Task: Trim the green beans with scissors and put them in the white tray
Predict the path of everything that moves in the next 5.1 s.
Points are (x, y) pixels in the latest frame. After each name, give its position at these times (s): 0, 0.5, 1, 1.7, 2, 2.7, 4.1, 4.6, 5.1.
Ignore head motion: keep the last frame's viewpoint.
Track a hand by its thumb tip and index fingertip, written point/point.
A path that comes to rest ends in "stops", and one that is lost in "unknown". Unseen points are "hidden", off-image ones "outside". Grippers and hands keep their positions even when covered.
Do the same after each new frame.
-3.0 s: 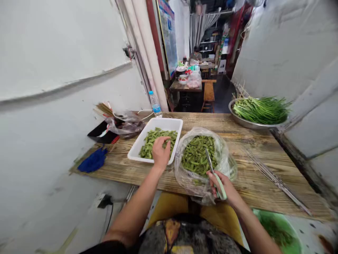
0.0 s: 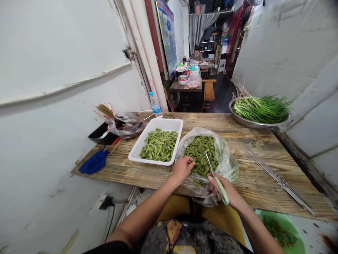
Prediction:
scissors with pale green handles: (215, 178) (210, 178) (213, 177) (217, 172) (236, 181) (228, 188) (241, 168) (247, 176) (247, 176)
green bean pod: (193, 164) (197, 163) (198, 160) (189, 149) hidden hidden hidden hidden hidden
left hand: (194, 163)/(195, 163) (199, 162)/(199, 163) (199, 154)/(196, 155) (188, 147)/(187, 145) (195, 164)/(197, 162) (198, 158)/(199, 153) (190, 168)/(193, 166) stops
right hand: (209, 177)/(207, 177) (203, 181)/(202, 178) (207, 176)/(206, 181) (211, 175)/(210, 175) (230, 182)/(225, 176) (219, 190)/(218, 187) (245, 177)/(242, 169) (234, 180)/(231, 182) (227, 186)/(224, 190)

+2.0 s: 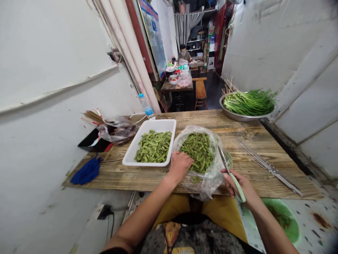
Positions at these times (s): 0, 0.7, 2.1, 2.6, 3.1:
scissors with pale green handles: (229, 174) (222, 181) (234, 161) (240, 168) (240, 168)
left hand: (190, 162)/(192, 161) (193, 156)/(194, 151) (186, 167)/(189, 165) (187, 168)/(189, 165) (189, 169)/(189, 166)
right hand: (224, 176)/(220, 171) (215, 185)/(214, 182) (239, 169)/(236, 162) (229, 174)/(227, 176) (223, 181)/(221, 184)

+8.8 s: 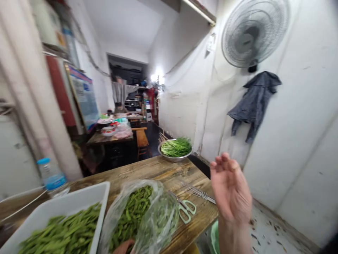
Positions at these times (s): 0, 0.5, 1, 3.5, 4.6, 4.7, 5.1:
scissors with pale green handles: (183, 207) (183, 207) (183, 207) (183, 207) (183, 204) (184, 201) (170, 227)
right hand: (236, 164)/(227, 159) (226, 168)/(223, 167) (190, 176)/(190, 178) (167, 171)/(166, 166) (183, 207)/(179, 203) (183, 204)/(180, 200) (171, 234)/(164, 232)

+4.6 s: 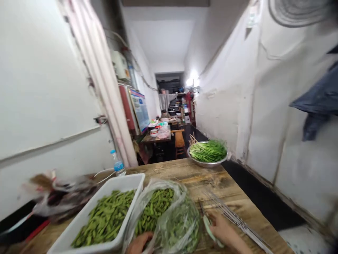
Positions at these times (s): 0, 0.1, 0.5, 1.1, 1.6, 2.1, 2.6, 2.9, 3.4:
scissors with pale green handles: (207, 222) (207, 220) outside (139, 227) (151, 225) (160, 219) (158, 222) (158, 225) (155, 225)
clear plastic bag of green beans: (163, 215) (163, 215) (159, 224) (154, 224) stops
right hand: (206, 227)/(203, 219) (206, 223)/(204, 216) outside/(174, 251) (141, 225)/(147, 217) (150, 223)/(155, 218) (156, 220)/(157, 220) (154, 226)/(155, 223) (154, 229)/(154, 224) (153, 232)/(153, 225)

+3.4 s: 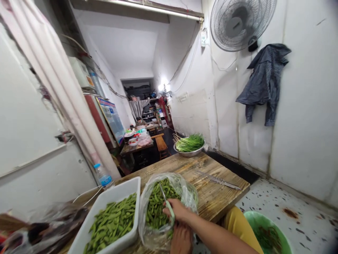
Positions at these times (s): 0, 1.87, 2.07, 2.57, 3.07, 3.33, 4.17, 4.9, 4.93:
scissors with pale green handles: (167, 203) (171, 201) (172, 196) (177, 186) (178, 204) (178, 207) (180, 206) (174, 208) (174, 208)
green bean pod: hidden hidden hidden hidden (162, 198) (162, 200) (151, 192) (156, 193) (156, 193)
left hand: (188, 229)/(191, 223) (191, 232)/(193, 226) (192, 228)/(194, 222) (163, 195)/(163, 195) (163, 195)/(164, 198) (164, 196)/(165, 200) (146, 191)/(146, 195) (155, 193)/(153, 200) (155, 194)/(153, 200)
right hand: (165, 212)/(164, 208) (165, 208)/(166, 204) (168, 197)/(168, 198) (174, 193)/(172, 187) (175, 212)/(175, 198) (175, 213)/(175, 205) (174, 209)/(176, 202) (170, 214)/(172, 200) (170, 214)/(172, 200)

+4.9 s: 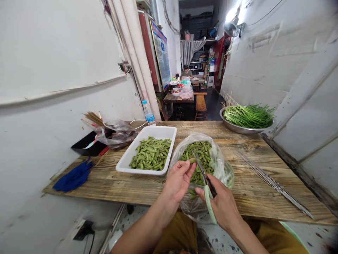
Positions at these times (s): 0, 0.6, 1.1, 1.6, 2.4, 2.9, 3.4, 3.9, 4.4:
scissors with pale green handles: (206, 185) (222, 187) (217, 192) (215, 194) (221, 199) (222, 197) (216, 185) (213, 186) (216, 190)
left hand: (191, 161)/(186, 166) (162, 147)/(162, 143) (189, 155)/(188, 156) (185, 161)/(187, 159) unknown
right hand: (200, 189)/(205, 174) (218, 189)/(218, 183) (213, 196)/(215, 187) (212, 199)/(215, 189) (220, 217)/(225, 208) (216, 209)/(220, 203) (214, 187)/(215, 176) (211, 188)/(210, 184) (209, 192)/(208, 196)

